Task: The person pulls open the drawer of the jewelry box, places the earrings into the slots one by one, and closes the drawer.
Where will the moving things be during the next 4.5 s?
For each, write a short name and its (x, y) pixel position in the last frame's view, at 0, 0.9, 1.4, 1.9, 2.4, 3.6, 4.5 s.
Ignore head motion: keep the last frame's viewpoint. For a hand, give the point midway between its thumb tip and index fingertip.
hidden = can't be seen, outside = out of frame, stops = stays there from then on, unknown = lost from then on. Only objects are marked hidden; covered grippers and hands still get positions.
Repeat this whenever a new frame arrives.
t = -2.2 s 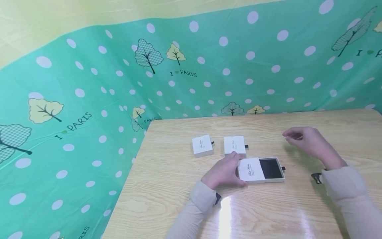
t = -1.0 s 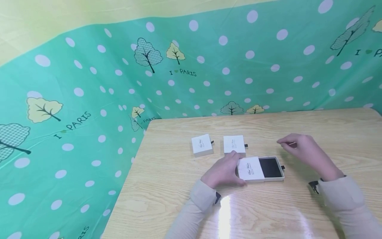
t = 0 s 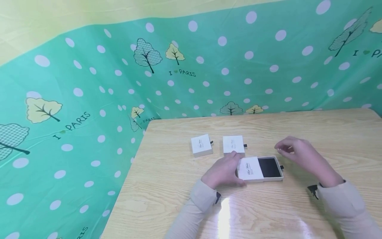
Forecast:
small silver earring: (277, 151) (272, 157) (266, 162) (265, 164) hidden hidden hidden
left hand: (245, 172) (261, 171) stops
right hand: (278, 151) (272, 158) (267, 164) (264, 165) (267, 164) (270, 167) (270, 167)

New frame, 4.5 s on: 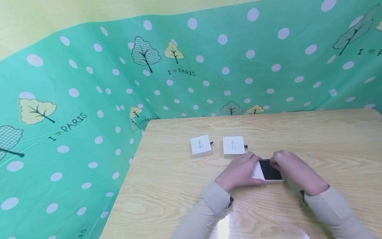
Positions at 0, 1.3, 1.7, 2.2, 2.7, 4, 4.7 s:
small silver earring: (298, 142) hidden hidden hidden hidden hidden (288, 143)
right hand: (271, 169) (275, 156) (282, 146) (288, 142) (294, 142) (293, 144) (289, 144)

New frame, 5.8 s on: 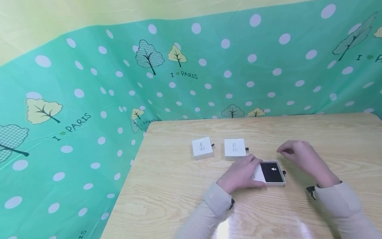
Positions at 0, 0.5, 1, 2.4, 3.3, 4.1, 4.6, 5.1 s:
small silver earring: (278, 153) (275, 155) (272, 158) hidden hidden hidden hidden (265, 171)
right hand: (280, 154) (277, 156) (273, 161) (263, 171) (262, 170) (262, 172) (263, 172) (267, 165)

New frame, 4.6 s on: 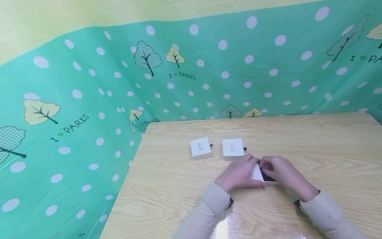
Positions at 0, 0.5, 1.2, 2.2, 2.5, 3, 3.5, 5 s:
right hand: (261, 171) (265, 165) (278, 166) (280, 173) (280, 174) (279, 174) (275, 174) (262, 175)

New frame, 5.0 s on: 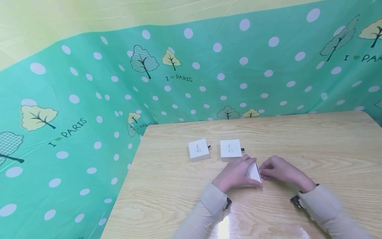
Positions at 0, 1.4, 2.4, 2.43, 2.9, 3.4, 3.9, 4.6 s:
white jewelry box with sliding drawer: (251, 173) (249, 173) (249, 173) (249, 173) (257, 164) (261, 154) (263, 150) (263, 148)
left hand: (259, 174) (251, 169) (247, 174) (247, 173) (254, 165) (260, 155) (261, 150) (262, 149)
right hand: (259, 176) (251, 167) (252, 173) (252, 173) (260, 165) (265, 156) (266, 151) (266, 150)

